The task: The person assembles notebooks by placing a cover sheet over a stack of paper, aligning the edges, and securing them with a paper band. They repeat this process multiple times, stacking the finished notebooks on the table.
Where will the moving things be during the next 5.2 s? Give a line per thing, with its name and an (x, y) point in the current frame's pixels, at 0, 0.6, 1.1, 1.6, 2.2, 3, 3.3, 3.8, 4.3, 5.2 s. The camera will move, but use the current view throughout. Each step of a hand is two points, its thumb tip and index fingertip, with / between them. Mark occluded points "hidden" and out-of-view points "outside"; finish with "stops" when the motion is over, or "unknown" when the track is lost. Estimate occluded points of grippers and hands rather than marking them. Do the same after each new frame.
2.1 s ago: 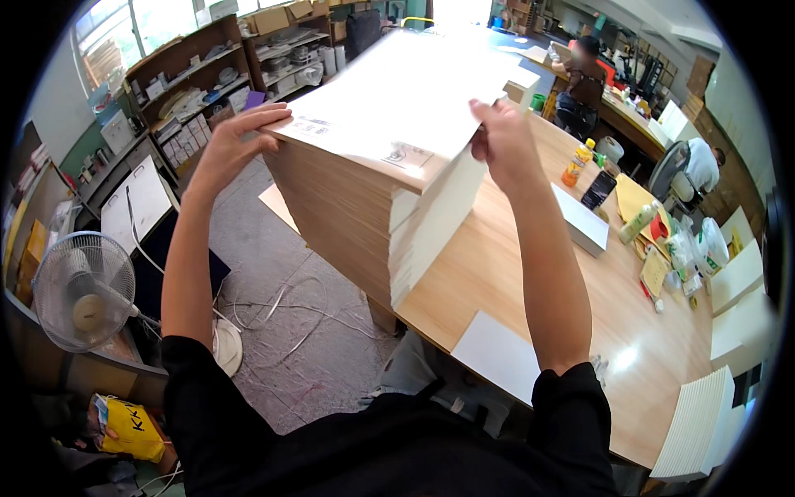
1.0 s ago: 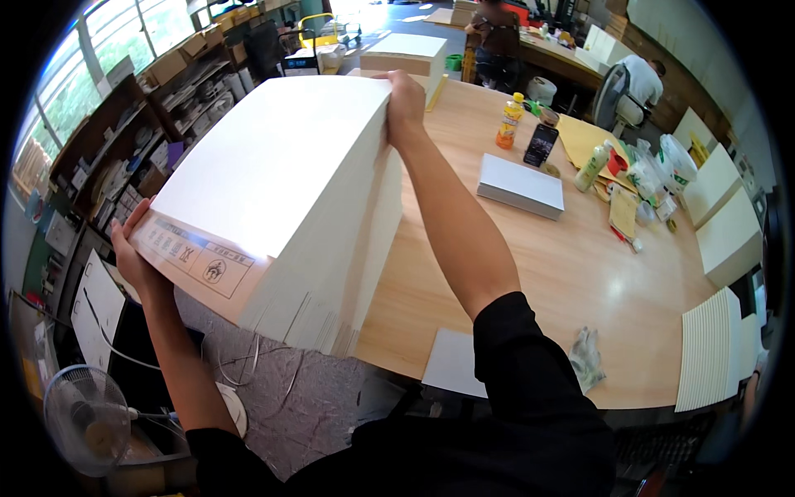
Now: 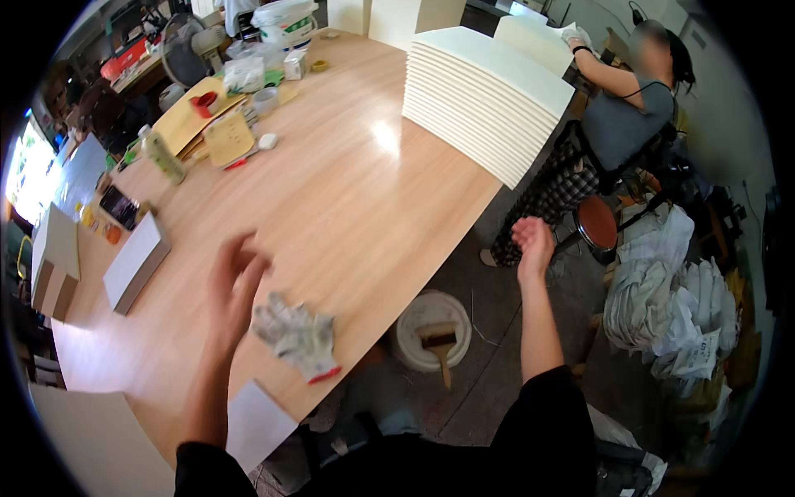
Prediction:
staggered stack of white paper pads: (484, 102) (492, 108) (439, 142) (345, 192) (364, 229) (388, 260) stops
wide wooden glue brush: (439, 343) (439, 343) (439, 343) (439, 343) (439, 343) (435, 341) (484, 337) (455, 334) (436, 337) (429, 341)
round white bucket lid: (432, 331) (432, 331) (432, 331) (432, 331) (432, 331) (433, 331) (429, 330) (427, 297) (427, 302) (424, 305)
left hand: (258, 264)/(254, 241) (412, 125)/(407, 109) (344, 162)/(343, 148) (237, 225)/(232, 204) (403, 311)/(405, 292) (419, 377)/(421, 370) (419, 367)/(419, 364) (406, 326)/(404, 318) (398, 331)/(395, 324) (405, 331)/(401, 327)
right hand: (539, 218)/(527, 218) (559, 139)/(545, 139) (532, 186)/(519, 179) (478, 223)/(463, 216) (503, 160)/(484, 149) (437, 369)/(446, 352) (500, 366)/(491, 354) (468, 347)/(466, 340) (447, 344)/(448, 344) (444, 349)/(441, 346)

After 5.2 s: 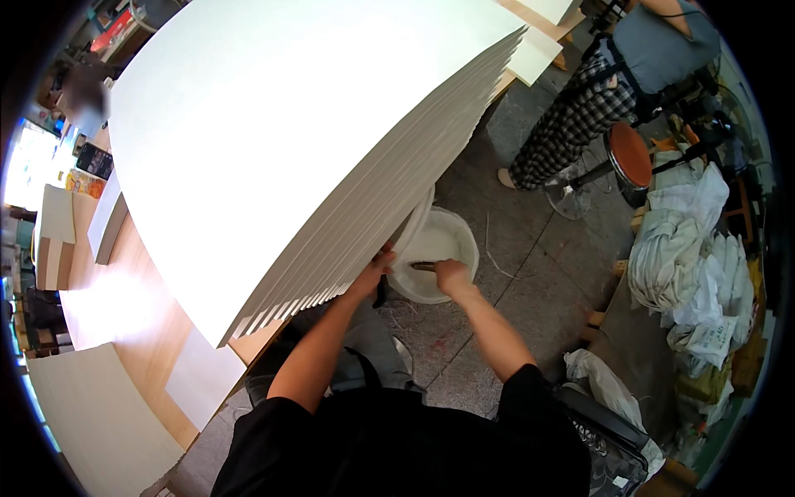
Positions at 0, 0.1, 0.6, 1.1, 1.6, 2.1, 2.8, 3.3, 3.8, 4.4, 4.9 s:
wide wooden glue brush: (425, 266) (437, 265) (465, 274) (471, 281) (530, 281) (484, 227) (493, 225) (457, 193) (503, 236) (457, 233) (526, 235)
round white bucket lid: (415, 221) (411, 220) (415, 216) (420, 221) (432, 254) (437, 269) stops
left hand: (391, 252)/(388, 247) (388, 249)/(386, 245) (400, 252)/(397, 245) (404, 255)/(401, 247) (435, 310)/(435, 299) (195, 75)/(283, 32) (332, 82)/(364, 65) (327, 81)/(359, 63) (324, 76)/(353, 60) (312, 66)/(348, 51) (313, 63)/(343, 47)
right hand: (443, 275)/(440, 272) (456, 278)/(451, 272) (480, 300)/(467, 299) (468, 309)/(465, 314) (498, 306)/(497, 315) (476, 241)/(477, 262) (475, 229)/(482, 254) (455, 222)/(468, 253) (474, 251)/(485, 201) (447, 241)/(449, 212) (482, 233)/(491, 196)

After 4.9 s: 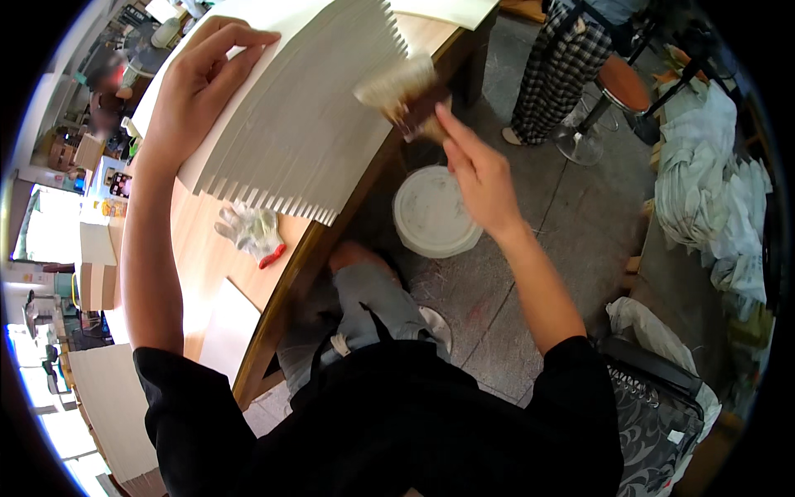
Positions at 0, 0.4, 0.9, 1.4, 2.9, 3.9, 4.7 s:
wide wooden glue brush: (410, 102) (359, 89) (325, 92) (352, 132) (258, 262) (442, 11) outside
left hand: (248, 53)/(265, 40) (251, 53)/(263, 41) (248, 54)/(262, 45) (251, 48)/(267, 36) (258, 41)/(267, 25) (267, 41)/(280, 22) (246, 49)/(267, 28)
right hand: (437, 150)/(432, 114) (408, 131)/(393, 92) (389, 144)/(376, 102) (368, 205)/(377, 163) (317, 296)/(301, 229) (458, 25)/(475, 25) (465, 4)/(503, 17)

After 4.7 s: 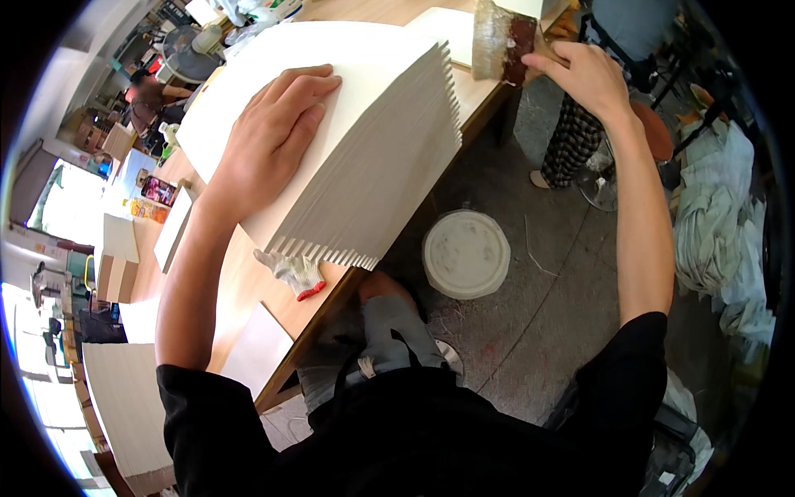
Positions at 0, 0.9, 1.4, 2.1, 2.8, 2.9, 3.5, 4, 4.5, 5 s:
wide wooden glue brush: (512, 47) (483, 145) (501, 117) (393, 227) (464, 258) (465, 259) hidden hidden hidden (463, 264)
left hand: (313, 106)/(332, 84) (311, 107)/(328, 87) (313, 103)/(332, 80) (310, 107)/(320, 80) (164, 326)/(164, 316) (178, 347)/(177, 337) (206, 308)/(203, 303) (208, 312)/(202, 308) (203, 313)/(197, 308) (317, 274)/(313, 256)
right hand: (514, 73)/(547, 85) (497, 184)/(508, 165) (510, 144)/(514, 155) (412, 283)/(420, 237) (479, 278)/(478, 255) (480, 281)/(479, 262) (174, 202)/(167, 202) (182, 182)/(178, 191) (171, 202)/(168, 197) (400, 311)/(399, 303)

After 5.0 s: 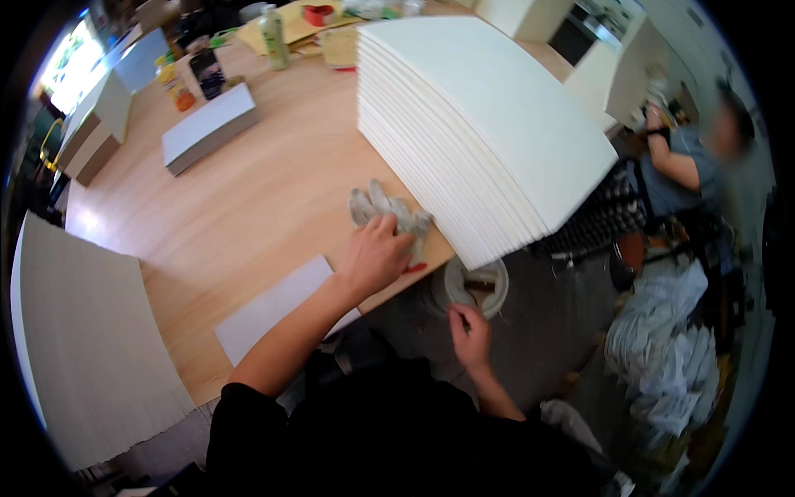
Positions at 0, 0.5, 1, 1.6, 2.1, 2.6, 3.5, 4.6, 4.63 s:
single white paper pad: hidden hidden (516, 113) (507, 79) (251, 176) (247, 241) (244, 250) stops
left hand: (397, 252)/(402, 233) (374, 280)/(383, 251) (510, 184)/(522, 154) (398, 36)/(406, 30) (135, 242)/(148, 208) (216, 301)/(223, 309) (244, 364)/(225, 342) (247, 366)/(216, 341) (247, 365)/(214, 337)
right hand: (452, 314)/(451, 307) (499, 314)/(498, 316) (570, 310)/(569, 294) (574, 284)/(551, 231) (400, 217)/(383, 176) (340, 248)/(335, 233) stops

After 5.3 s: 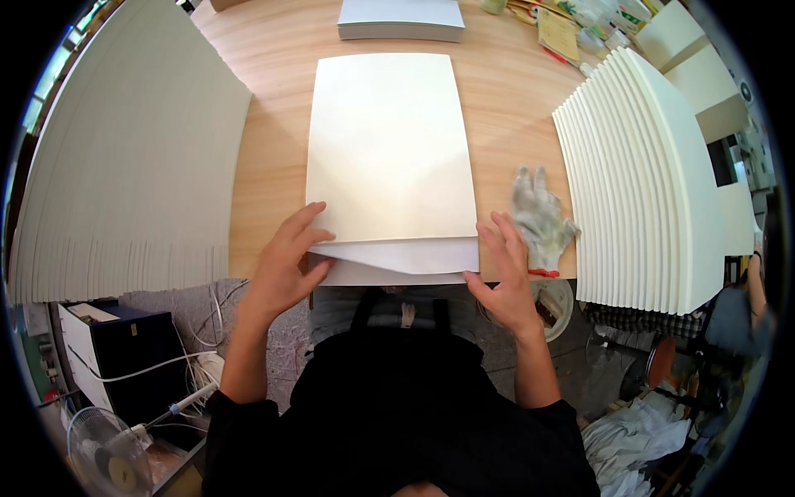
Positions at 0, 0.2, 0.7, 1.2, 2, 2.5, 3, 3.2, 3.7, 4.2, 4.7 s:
work glove with red cuff: (542, 222) (542, 222) (542, 222) (542, 222) (542, 222) (542, 222) (542, 222) (542, 222) (478, 210) (347, 231) (386, 230)
printed brown paper band with white back: (395, 255) (401, 251) (393, 256) (393, 255) (394, 260) (401, 223) (400, 224) (406, 223) (394, 222) (402, 224) (417, 216)
left hand: (328, 261)/(330, 237) (329, 256)/(323, 249) (305, 268)/(314, 253) (310, 267)/(314, 255) (313, 267)/(309, 240) (351, 227)/(334, 215) (355, 223)/(340, 203) (395, 197)/(443, 194) (374, 208)/(455, 208) (405, 199)/(460, 212) (403, 191)/(460, 205)
right hand: (465, 279)/(482, 226) (469, 275)/(478, 231) (478, 264)/(473, 253) (476, 263)/(472, 251) (472, 264)/(471, 244) (452, 216)/(467, 211) (453, 209)/(467, 207) (485, 190)/(490, 184) (491, 234)/(491, 225) (314, 261)/(305, 244) (369, 258)/(363, 246)

